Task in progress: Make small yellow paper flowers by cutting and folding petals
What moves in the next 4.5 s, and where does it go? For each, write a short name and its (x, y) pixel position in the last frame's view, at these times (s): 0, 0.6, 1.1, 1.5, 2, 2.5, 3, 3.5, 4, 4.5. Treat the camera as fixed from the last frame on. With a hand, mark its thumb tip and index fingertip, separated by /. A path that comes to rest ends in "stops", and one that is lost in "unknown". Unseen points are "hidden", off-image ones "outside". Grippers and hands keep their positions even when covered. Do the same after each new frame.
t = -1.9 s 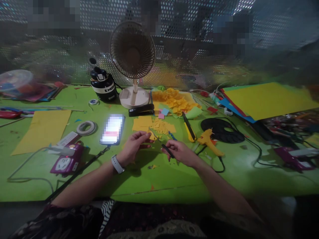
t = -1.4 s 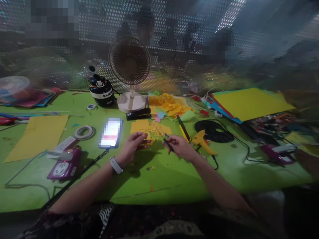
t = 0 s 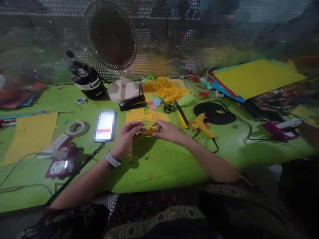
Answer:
rounded yellow paper petal: (148, 131) (152, 130) (151, 131) (151, 130) (153, 142) stops
small yellow paper square: hidden hidden hidden hidden hidden hidden hidden (164, 117) (166, 113) (148, 133)
left hand: (142, 126)/(141, 124) (153, 137)/(153, 128) (148, 132)/(148, 129) (145, 129)/(144, 124) (136, 120)/(134, 116) (145, 131)/(143, 129) (149, 137)/(149, 136) (147, 136)/(148, 135) (148, 133)/(149, 132) (148, 135)/(143, 138)
right hand: (152, 135)/(153, 128) (153, 136)/(153, 136) (153, 133)/(153, 131) (155, 130)/(155, 126) (166, 118)/(166, 117) (164, 120)/(162, 115) (164, 120)/(163, 114) (167, 113)/(165, 114) (168, 110)/(166, 111) (157, 132)/(147, 128)

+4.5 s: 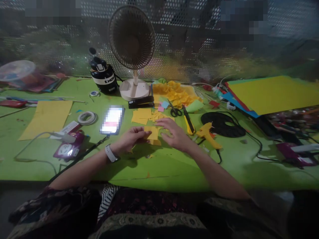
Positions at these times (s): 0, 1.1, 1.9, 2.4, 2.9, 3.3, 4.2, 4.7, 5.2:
left hand: (151, 133)/(146, 136) (154, 140)/(157, 138) (154, 140)/(156, 140) (154, 140)/(156, 141) (154, 140)/(155, 141) (155, 140)/(156, 143) (153, 138)/(149, 142) (151, 137)/(149, 141) (149, 133)/(150, 134)
right hand: (160, 132)/(152, 126) (155, 134)/(157, 137) (154, 136)/(157, 138) (154, 135)/(157, 138) (156, 133)/(159, 135) (154, 137)/(161, 141) (157, 134)/(162, 139) (160, 140)/(161, 143) (161, 135)/(162, 137)

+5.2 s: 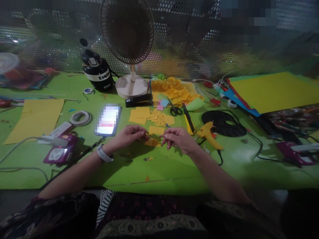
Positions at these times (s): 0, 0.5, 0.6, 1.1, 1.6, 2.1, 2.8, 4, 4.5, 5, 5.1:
small yellow paper square: (156, 131) (152, 139) (152, 140) (151, 143) (152, 137) (152, 140) (152, 141) (156, 135) (152, 142) stops
left hand: (147, 135)/(149, 136) (150, 134)/(147, 140) (150, 135)/(148, 141) (152, 142)/(150, 142) (150, 140)/(152, 134) (151, 142)/(153, 138) (151, 144)/(153, 139) (152, 145)/(156, 136) (154, 147)/(155, 143) (156, 149)/(154, 155) (155, 148)/(154, 155)
right hand: (161, 137)/(161, 139) (157, 145)/(155, 142) (157, 145)/(153, 140) (155, 147)/(151, 144) (155, 140)/(156, 142) (155, 139)/(156, 141) (155, 140)/(156, 142) (156, 136)/(162, 144) (154, 142)/(161, 149) stops

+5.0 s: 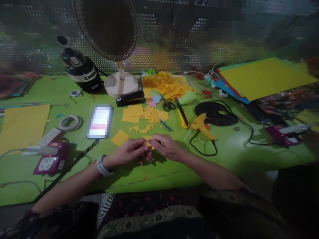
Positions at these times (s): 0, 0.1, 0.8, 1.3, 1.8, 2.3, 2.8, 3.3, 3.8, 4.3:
black-handled scissors: (166, 104) (166, 104) (166, 104) (166, 104) (166, 104) (166, 104) (168, 104) (157, 120) (149, 133) (148, 135)
small yellow paper square: (149, 143) (148, 141) (147, 138) (135, 127) (135, 127) (137, 128) (136, 127) (137, 126) (136, 124) (138, 128)
left hand: (150, 147)/(149, 153) (149, 146)/(149, 152) (148, 140)/(146, 142) (134, 123)/(132, 125) (134, 124)/(132, 125) (136, 126)/(135, 127) (135, 125)/(134, 127) (134, 124)/(133, 125) (133, 123)/(131, 126) (135, 127)/(133, 129)
right hand: (148, 141)/(155, 148) (148, 141)/(155, 148) (147, 138)/(152, 143) (163, 119)/(168, 124) (194, 115)/(196, 118) (172, 110)/(173, 110) (170, 109)/(172, 110) (155, 123)/(159, 122) (144, 140)/(151, 137) (144, 143)/(150, 139)

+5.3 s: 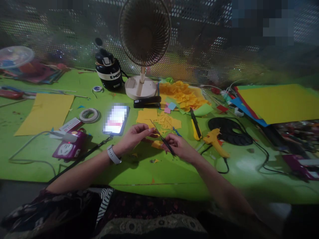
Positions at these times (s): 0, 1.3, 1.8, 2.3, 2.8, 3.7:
black-handled scissors: (164, 141) (165, 140) (165, 140) (166, 140) (167, 141) (179, 127)
left hand: (153, 130)/(152, 133) (154, 130)/(152, 133) (153, 129)/(151, 131) (152, 127)/(150, 130) (152, 127)/(149, 130) (149, 125)/(152, 125)
right hand: (159, 148)/(166, 145) (159, 147)/(167, 146) (159, 145)/(169, 146) (160, 145)/(170, 146) (160, 145)/(170, 146) (171, 126)/(178, 130)

